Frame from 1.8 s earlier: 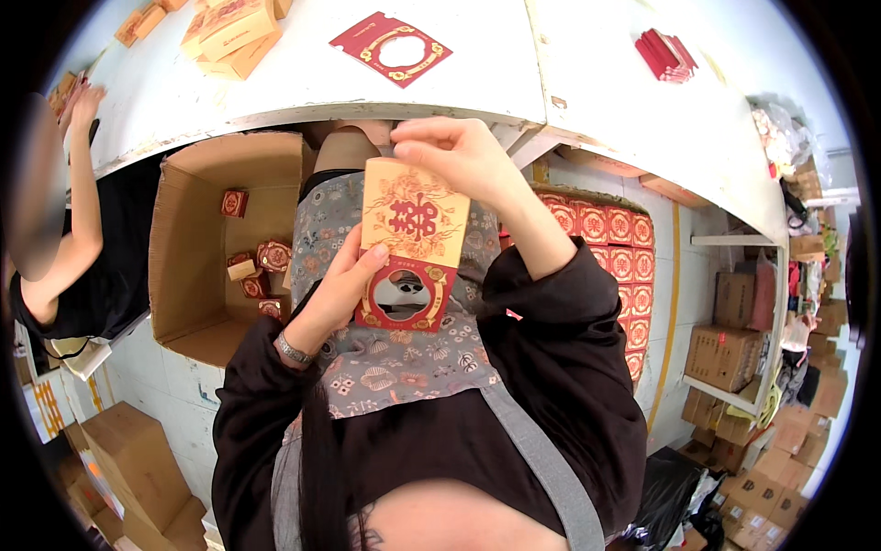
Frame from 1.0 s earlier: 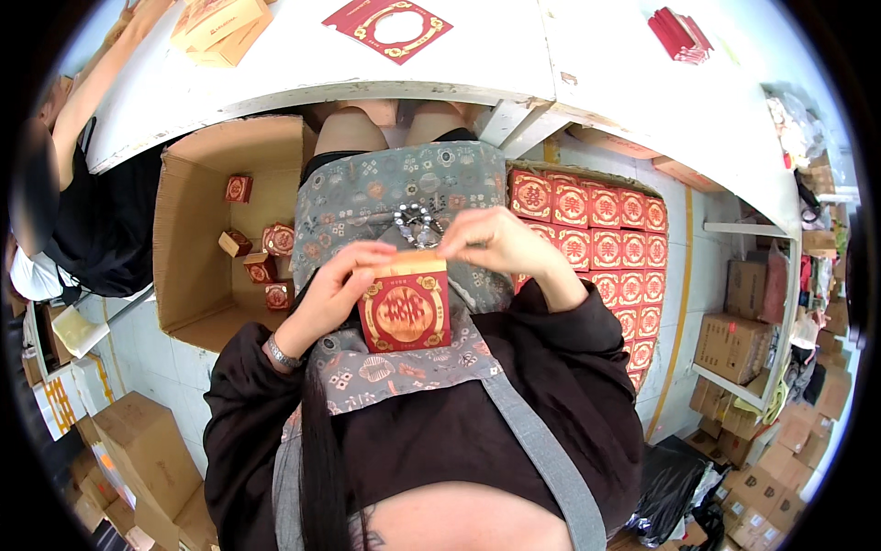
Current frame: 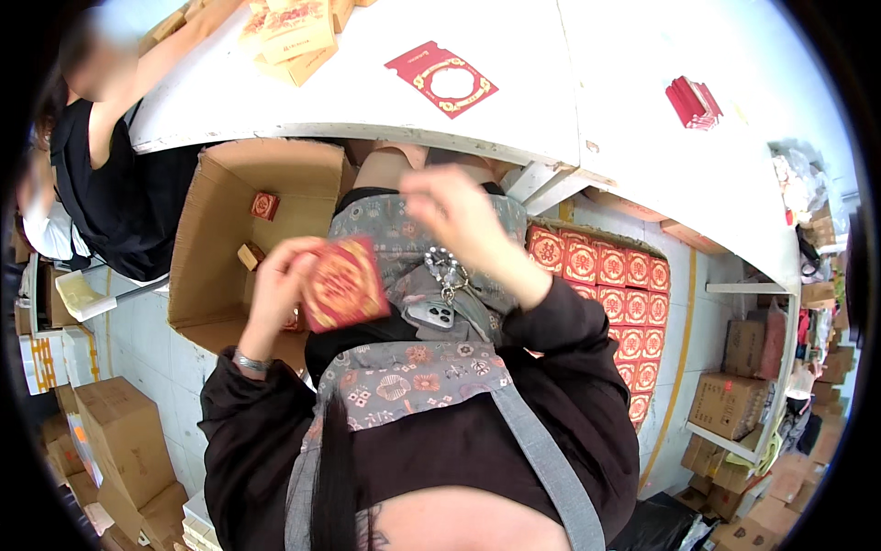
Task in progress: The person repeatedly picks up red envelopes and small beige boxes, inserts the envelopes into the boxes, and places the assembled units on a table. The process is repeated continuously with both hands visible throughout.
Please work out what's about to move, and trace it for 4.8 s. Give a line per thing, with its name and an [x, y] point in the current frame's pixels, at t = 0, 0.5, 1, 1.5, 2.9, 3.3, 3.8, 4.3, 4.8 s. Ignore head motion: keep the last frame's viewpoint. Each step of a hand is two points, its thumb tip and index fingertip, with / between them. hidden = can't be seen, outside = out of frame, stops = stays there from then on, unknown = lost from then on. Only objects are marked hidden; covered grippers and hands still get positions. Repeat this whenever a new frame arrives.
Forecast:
red paper sleeve with window: [443, 79] [397, 221] [389, 183] [241, 194] [418, 294] [422, 292] [437, 327] [436, 315] [430, 312]
beige printed box: [296, 28] [296, 28] [296, 28] [296, 28] [447, 223] [436, 211] [474, 241] [430, 239] [429, 235]
left hand: [315, 263]/[320, 251] [384, 220]/[339, 177] [374, 232]/[361, 186] [231, 215]/[231, 193] [419, 263]/[415, 224] [414, 260]/[419, 250] [433, 305]/[423, 249] [422, 274]/[425, 255] [417, 271]/[418, 258]
right hand: [412, 209]/[416, 186] [426, 264]/[405, 241] [383, 198]/[387, 172] [331, 0]/outside [457, 192]/[463, 182] [446, 178]/[446, 179] [468, 190]/[467, 198] [434, 198]/[437, 195] [446, 191]/[441, 199]

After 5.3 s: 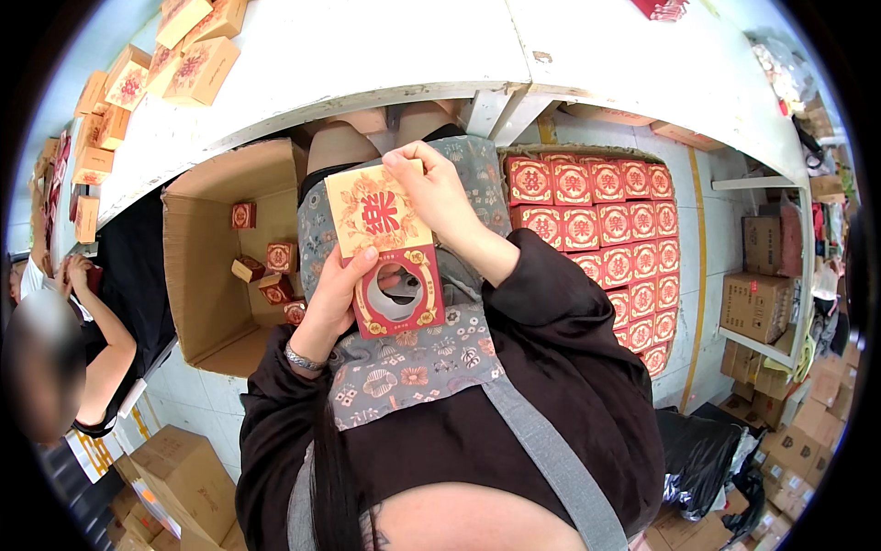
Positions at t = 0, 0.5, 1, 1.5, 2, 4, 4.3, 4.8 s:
red paper sleeve with window: [396, 291] [401, 307] [405, 317] [413, 317] [412, 323] hidden hidden hidden
beige printed box: [377, 211] [384, 233] [383, 260] [396, 279] [404, 296] hidden hidden hidden
stack of flat red sleeves: [661, 8] [661, 8] [661, 8] [661, 8] [661, 8] outside outside [398, 15]
left hand: [372, 249]/[376, 231] [364, 224]/[356, 195] [362, 250]/[359, 233] [372, 277]/[367, 253] [375, 287]/[378, 268] [283, 205]/[285, 192] [368, 51]/[377, 18] [394, 24]/[345, 11]
right hand: [390, 163]/[386, 167] [428, 205]/[404, 185] [417, 217]/[398, 211] [425, 227]/[407, 227] [442, 251]/[422, 248] [638, 17]/[653, 2] [581, 10]/outside [421, 6]/outside

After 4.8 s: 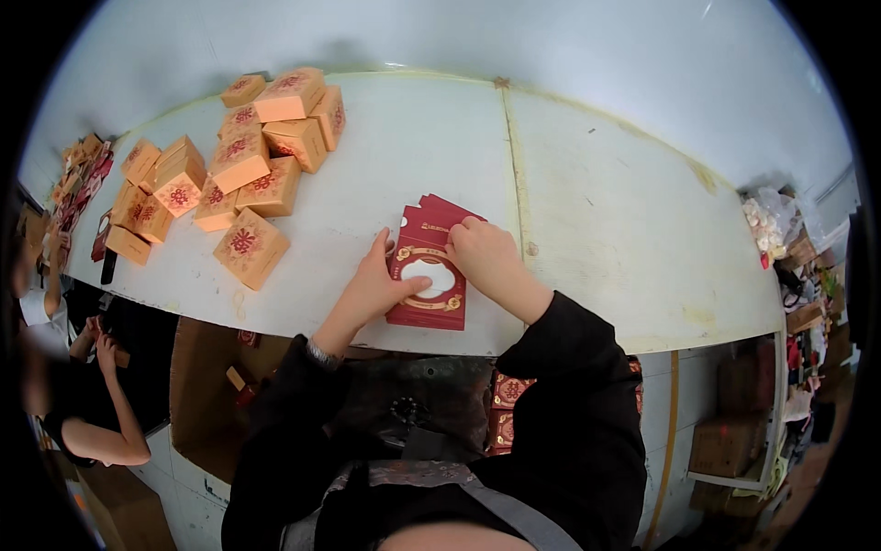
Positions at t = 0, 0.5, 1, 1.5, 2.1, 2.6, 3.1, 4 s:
stack of flat red sleeves: [431, 266] [447, 280] [424, 295] [389, 280] [399, 247] [400, 231] [389, 221] [394, 251]
thin rubber band: [427, 244] [459, 238] hidden hidden hidden hidden hidden hidden
left hand: [426, 278]/[386, 231] [441, 281]/[441, 270] [401, 317]/[400, 260] [345, 311]/[324, 227] [384, 183]/[362, 155] [356, 190]/[355, 188] [346, 265]/[315, 215] [397, 305]/[360, 281]
right hand: [451, 252]/[458, 242] [495, 229]/[489, 243] [576, 222]/[583, 220] [420, 295]/[456, 214] [439, 247]/[440, 237] [426, 242]/[441, 250] [416, 284]/[419, 282] [380, 195]/[408, 204]

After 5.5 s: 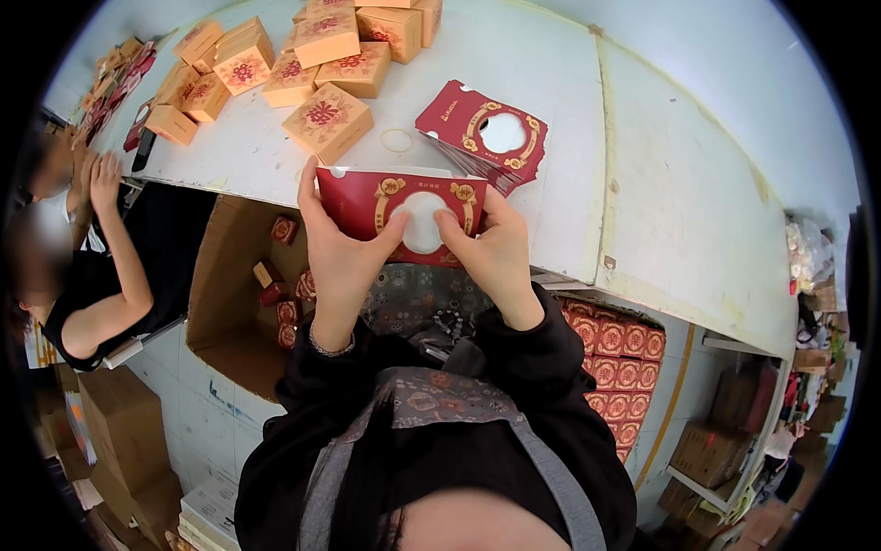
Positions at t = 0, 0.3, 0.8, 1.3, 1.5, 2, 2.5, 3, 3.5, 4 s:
stack of flat red sleeves: [485, 136] [485, 136] [485, 136] [485, 136] [491, 143] [477, 135] [501, 158] [497, 141] stops
red paper sleeve with window: [402, 214] [334, 234] [394, 229] [542, 140] [563, 145] [495, 178] [465, 111] [426, 207] [563, 109] [553, 124]
left hand: [405, 214]/[318, 159] [341, 221]/[372, 169] [372, 207]/[390, 190] [440, 111]/[426, 78] [483, 132]/[492, 96] [472, 157]/[443, 173] [483, 157]/[475, 164] [437, 116]/[442, 110] [470, 151]/[418, 113] [485, 187]/[434, 93]
right hand: [438, 215]/[448, 185] [430, 254]/[454, 168] [448, 232]/[454, 224] [588, 182]/[587, 172] [560, 213]/[542, 197] [551, 166]/[522, 151] [502, 153]/[509, 144] [485, 231]/[488, 218] [586, 146]/[574, 136] [575, 152]/[562, 142]

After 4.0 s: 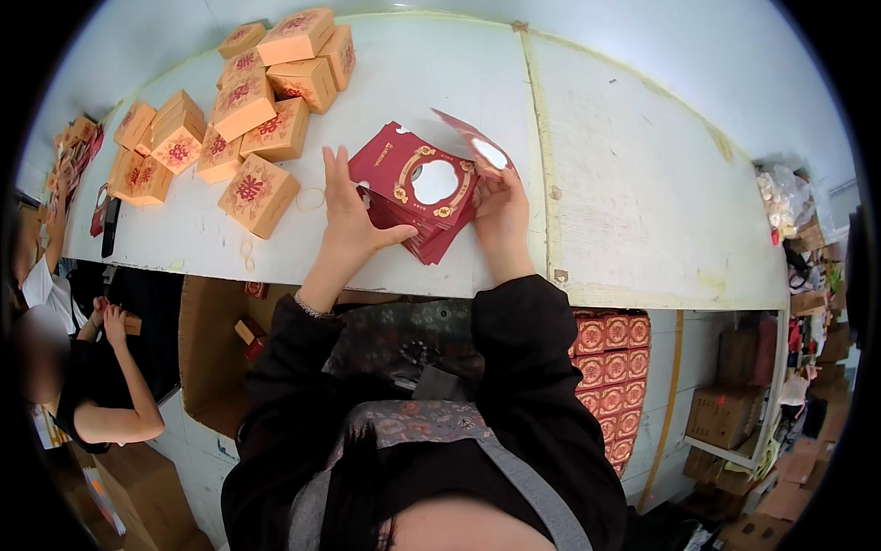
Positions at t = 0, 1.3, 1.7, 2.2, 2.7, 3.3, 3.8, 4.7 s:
red paper sleeve with window: [476, 145] [535, 166] [535, 166] [538, 173] [371, 316] [328, 372] [282, 366] [411, 429]
beige printed box: [259, 196] [259, 196] [259, 196] [259, 196] [259, 196] [259, 196] [256, 224] [448, 361]
left hand: [415, 229]/[344, 148] [367, 196]/[327, 162] outside outside [368, 324]/[298, 254] [308, 386]/[320, 353] [278, 363]/[259, 324] [415, 422]/[389, 360]
right hand: [505, 168]/[492, 160] [449, 196]/[471, 171] [471, 178]/[484, 160] [539, 180]/[568, 166] [414, 329]/[408, 302] [360, 329]/[362, 328] [256, 250]/[264, 184] [467, 350]/[474, 298]

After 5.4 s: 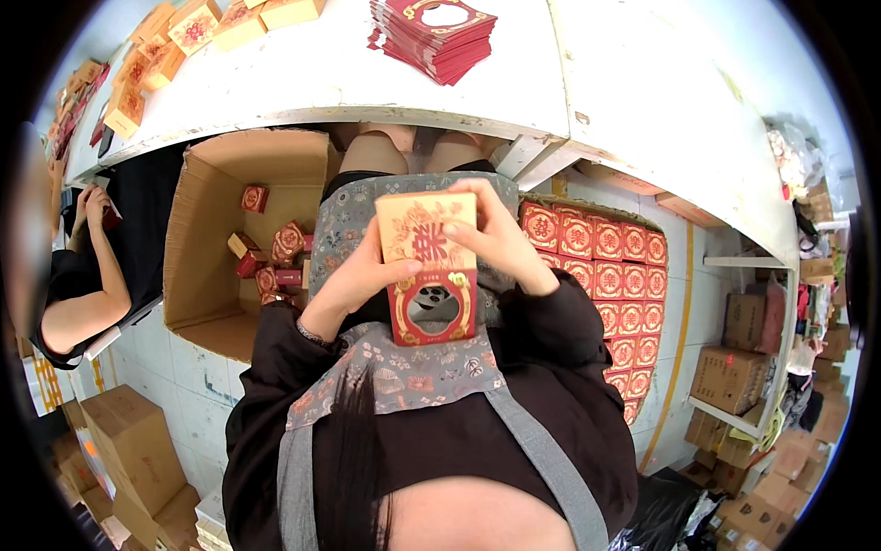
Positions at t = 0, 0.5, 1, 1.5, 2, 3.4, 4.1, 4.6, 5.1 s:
red paper sleeve with window: [434, 306] [429, 307] [411, 289] hidden hidden hidden hidden hidden hidden
beige printed box: [427, 234] [430, 269] [409, 280] hidden hidden hidden hidden hidden hidden
red paper sleeve with window: hidden hidden [433, 12] outside [312, 144] [238, 170] [358, 240] [389, 255] [383, 257]
beige printed box: outside outside outside outside outside [215, 70] [398, 159] [390, 184] [387, 189]
left hand: [417, 255]/[403, 204] [410, 258]/[410, 232] [376, 285]/[374, 262] [311, 194]/[292, 155] [341, 152]/[222, 107] [215, 171]/[231, 159] [334, 207]/[360, 188] [370, 210]/[372, 191] [359, 215]/[375, 209]
right hand: [446, 226]/[451, 191] [473, 243]/[464, 228] [450, 224]/[442, 214] outside [369, 133]/[365, 111] [266, 86]/[207, 62] [449, 205]/[398, 169] [399, 172]/[423, 129] [395, 176]/[418, 150]

